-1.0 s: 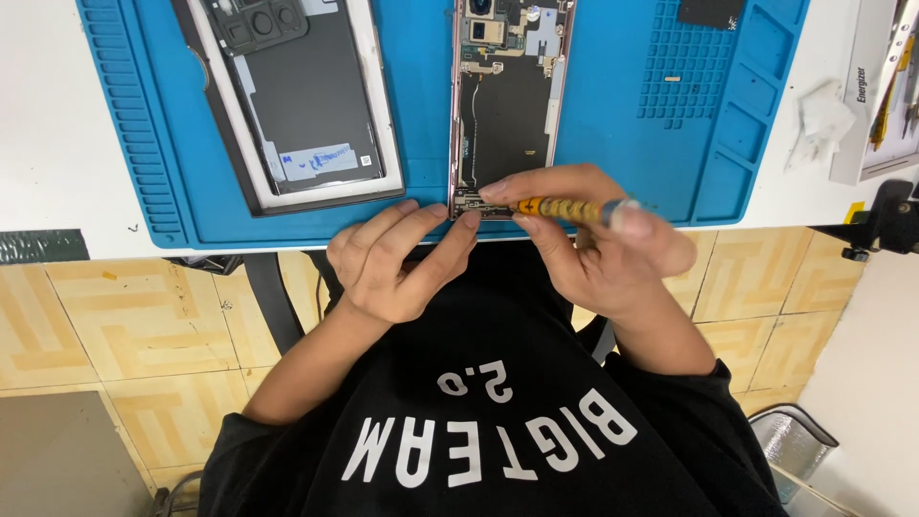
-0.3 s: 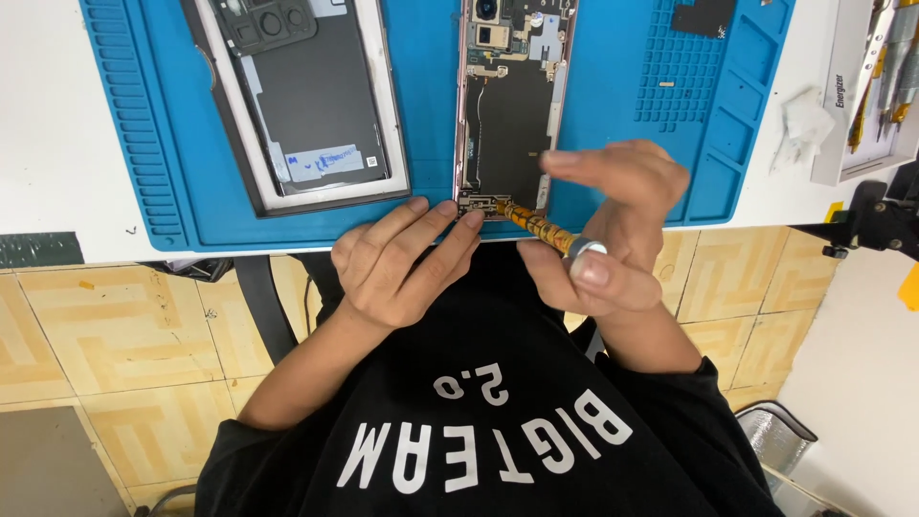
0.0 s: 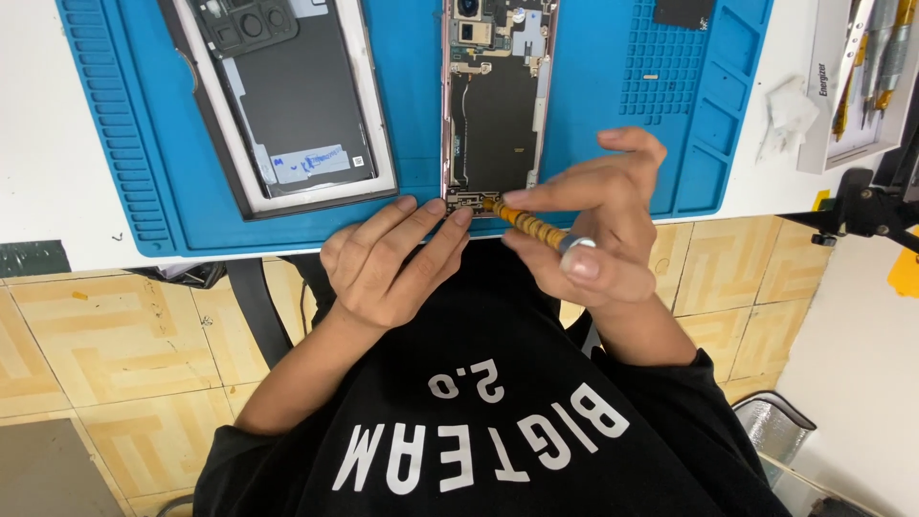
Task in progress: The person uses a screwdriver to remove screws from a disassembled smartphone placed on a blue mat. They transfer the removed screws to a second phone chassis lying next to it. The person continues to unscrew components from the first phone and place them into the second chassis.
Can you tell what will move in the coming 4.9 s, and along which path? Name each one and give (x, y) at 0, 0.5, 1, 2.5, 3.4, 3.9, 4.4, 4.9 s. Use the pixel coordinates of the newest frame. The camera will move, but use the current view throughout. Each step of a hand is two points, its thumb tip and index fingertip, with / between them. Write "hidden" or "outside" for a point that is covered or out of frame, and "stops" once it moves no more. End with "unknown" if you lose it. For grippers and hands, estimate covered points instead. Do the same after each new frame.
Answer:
orange precision screwdriver: (534, 227) (480, 220) hidden (896, 69) stops
opened pink smartphone: (497, 92) (477, 80) (482, 81) (503, 92) (503, 92) (503, 92) (514, 101) (523, 89)
black camera cover bracket: (250, 24) (250, 24) (250, 24) (250, 24) (250, 24) (250, 24) (265, 12) outside
left hand: (464, 221)/(460, 214) (492, 231)/(473, 233) (497, 254)/(494, 245) (311, 284)/(271, 264) (270, 295)/(244, 267) (248, 317)/(235, 322) (275, 45)/outside (318, 113)/(226, 42)
right hand: (511, 217)/(566, 261) (522, 261)/(556, 249) (509, 200)/(549, 258) (725, 300)/(732, 288) (610, 260)/(646, 237) (556, 312)/(547, 315) (429, 216)/(552, 126) (482, 182)/(563, 78)

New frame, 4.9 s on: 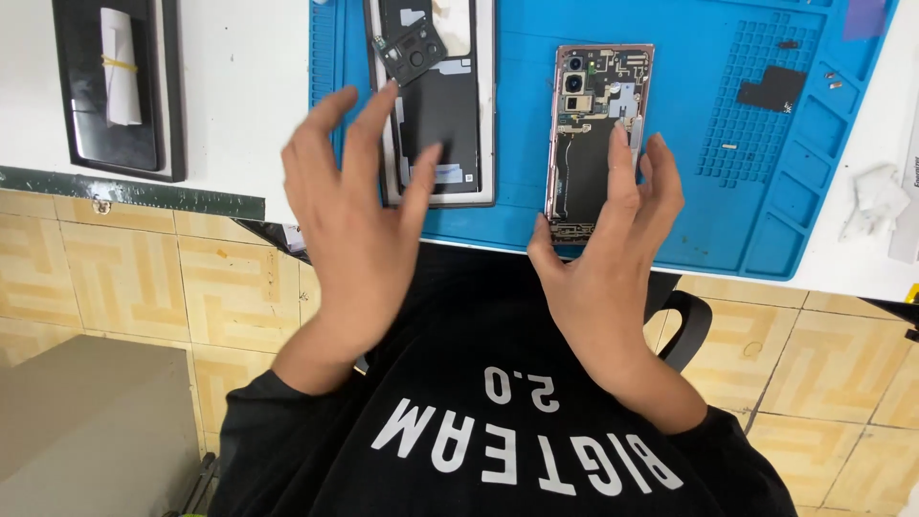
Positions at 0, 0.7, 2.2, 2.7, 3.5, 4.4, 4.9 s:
opened pink smartphone: (597, 144) (596, 149) (596, 149) (596, 149) (596, 149) (588, 145) (701, 90)
black box tray with white rim: (435, 101) (407, 122) (419, 133) (422, 129) (396, 150) (384, 353) (384, 353)
black phone back cover: (437, 101) (406, 121) (411, 144) (424, 132) (400, 147) (387, 338) (387, 338)
black camera cover bracket: (411, 52) (408, 61) (526, 6) (408, 117) (397, 131) stops
left hand: (434, 141)/(390, 92) (412, 181)/(334, 142) (429, 224)/(331, 140) (462, 227)/(381, 173) (472, 235)/(344, 199) (314, 317)/(138, 372) unknown
right hand: (546, 211)/(616, 139) (429, 72)/(391, 48) outside (426, 109)/(424, 68) (444, 138)/(457, 82) (548, 211)/(659, 96) (805, 177)/(635, 24)

